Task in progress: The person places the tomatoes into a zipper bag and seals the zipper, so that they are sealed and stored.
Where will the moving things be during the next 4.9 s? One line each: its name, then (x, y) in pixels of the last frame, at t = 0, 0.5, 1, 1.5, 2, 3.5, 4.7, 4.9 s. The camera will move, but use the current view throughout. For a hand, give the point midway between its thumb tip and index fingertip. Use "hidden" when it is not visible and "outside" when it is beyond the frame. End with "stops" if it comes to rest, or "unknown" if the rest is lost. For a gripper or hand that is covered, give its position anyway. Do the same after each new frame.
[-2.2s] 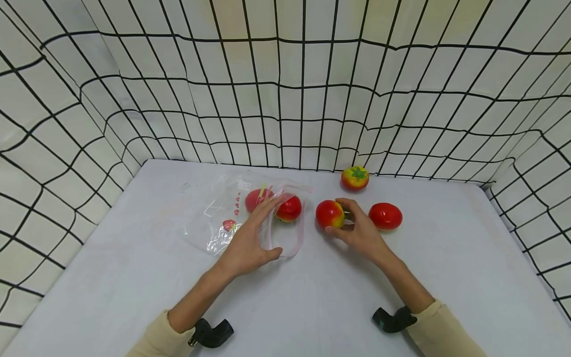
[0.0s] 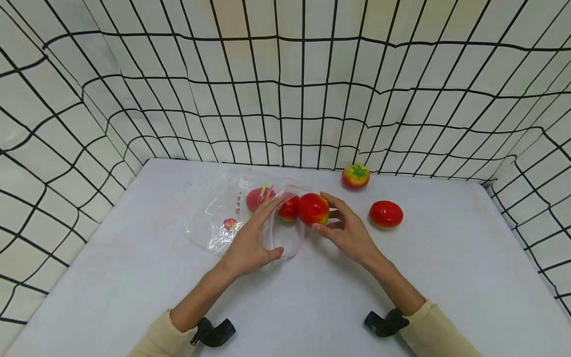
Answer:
red and yellow tomato: (313, 209) (310, 209) (305, 210) (300, 210) (297, 209) (294, 206) (286, 211) (283, 213)
red and yellow tomato: (287, 206) (287, 206) (283, 205) (278, 204) (275, 201) (271, 197) stops
red and yellow tomato: (260, 200) (260, 200) (256, 198) (251, 197) (247, 197) (243, 196) stops
right hand: (306, 210) (302, 210) (299, 211) (296, 213) (293, 210) (288, 210) (280, 214) (278, 216)

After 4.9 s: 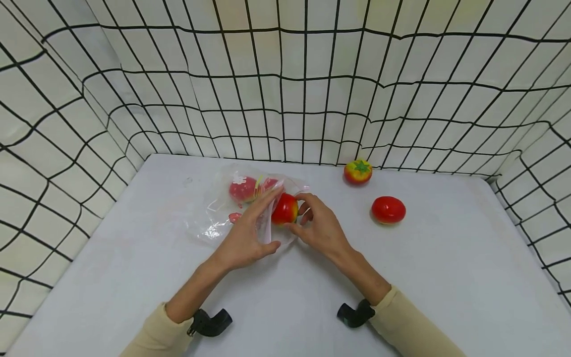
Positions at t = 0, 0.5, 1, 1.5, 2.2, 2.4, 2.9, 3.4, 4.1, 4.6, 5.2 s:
red and yellow tomato: (285, 209) (281, 221) (278, 212) (280, 214) (285, 201) (284, 201) (286, 203) stops
red and yellow tomato: (269, 191) (275, 192) (270, 183) (272, 185) (275, 173) stops
red and yellow tomato: (244, 189) (248, 188) (242, 183) (245, 186) (251, 179) stops
right hand: (279, 212) (275, 222) (276, 218) (279, 215) (286, 206) (286, 205) (285, 208) (297, 207) (325, 204) (338, 204) (355, 202)

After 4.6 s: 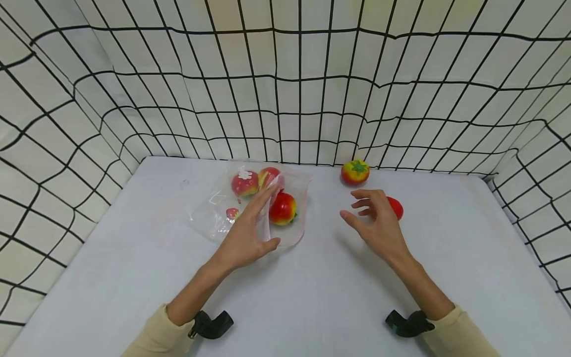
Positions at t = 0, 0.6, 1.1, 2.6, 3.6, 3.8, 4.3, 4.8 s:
red tomato: (389, 209) (389, 209) (389, 209) (385, 210) (375, 210) (370, 211) (357, 210) (349, 212)
right hand: (335, 205) (352, 203) (366, 203) (376, 207) (368, 211) (362, 212) (352, 211) (344, 214)

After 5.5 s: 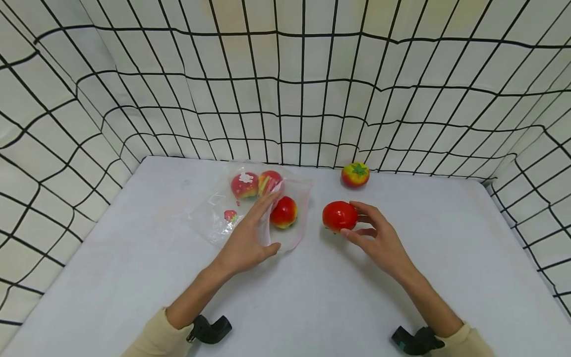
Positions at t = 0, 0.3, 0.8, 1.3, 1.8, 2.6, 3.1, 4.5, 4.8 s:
red and yellow tomato: (284, 212) (284, 212) (284, 212) (284, 212) (284, 212) (284, 212) (282, 205) (283, 202) (281, 199)
red tomato: (340, 216) (333, 217) (324, 216) (314, 216) (301, 221) (290, 229) (285, 229) (280, 221) (278, 219)
right hand: (335, 218) (329, 219) (321, 218) (310, 218) (297, 224) (286, 232) (277, 231) (274, 223) (275, 221)

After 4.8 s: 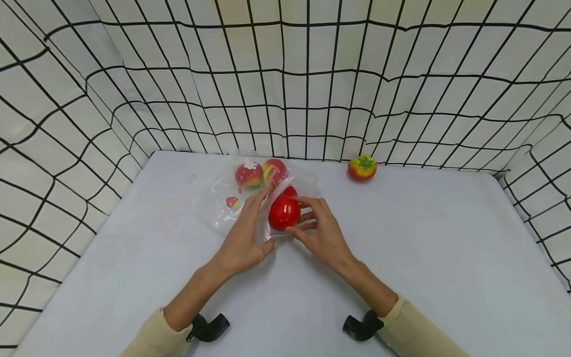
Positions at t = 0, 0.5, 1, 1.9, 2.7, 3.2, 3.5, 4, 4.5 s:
red and yellow tomato: (286, 193) (281, 192) (279, 191) (273, 191) (267, 190) stops
red tomato: (284, 213) (281, 215) (280, 214) (276, 208) (272, 205) (273, 204) (273, 204) (275, 205) (276, 212)
red and yellow tomato: (275, 173) (273, 170) (274, 169) (275, 167) (262, 166) stops
red and yellow tomato: (249, 175) (248, 169) (249, 168) (250, 167) (236, 169) stops
left hand: (264, 218) (254, 220) (256, 229) (255, 224) (250, 220) (252, 221) (253, 218) (256, 217) (260, 221)
right hand: (280, 215) (280, 215) (278, 216) (273, 210) (271, 206) (290, 201) (305, 196) (327, 186) (342, 180)

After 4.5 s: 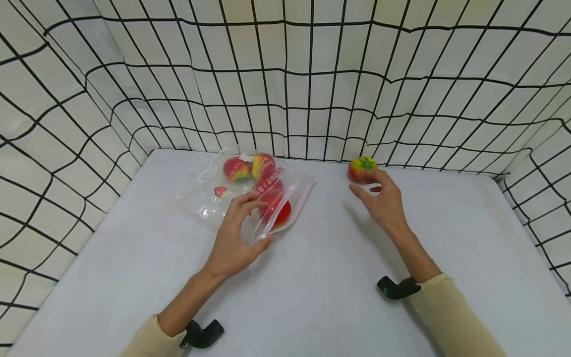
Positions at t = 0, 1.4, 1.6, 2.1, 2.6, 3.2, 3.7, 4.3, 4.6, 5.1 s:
red and yellow tomato with green stem: (362, 170) (363, 170) (362, 170) (362, 169) (362, 169) (363, 169) (362, 172) (344, 176) (340, 181) (325, 196)
left hand: (260, 221) (270, 223) (269, 221) (272, 221) (271, 222) (268, 219) (267, 217) (260, 204) stops
right hand: (343, 181) (359, 174) (358, 173) (354, 173) (354, 172) (352, 169) (350, 170) (337, 174) (333, 180) (318, 196)

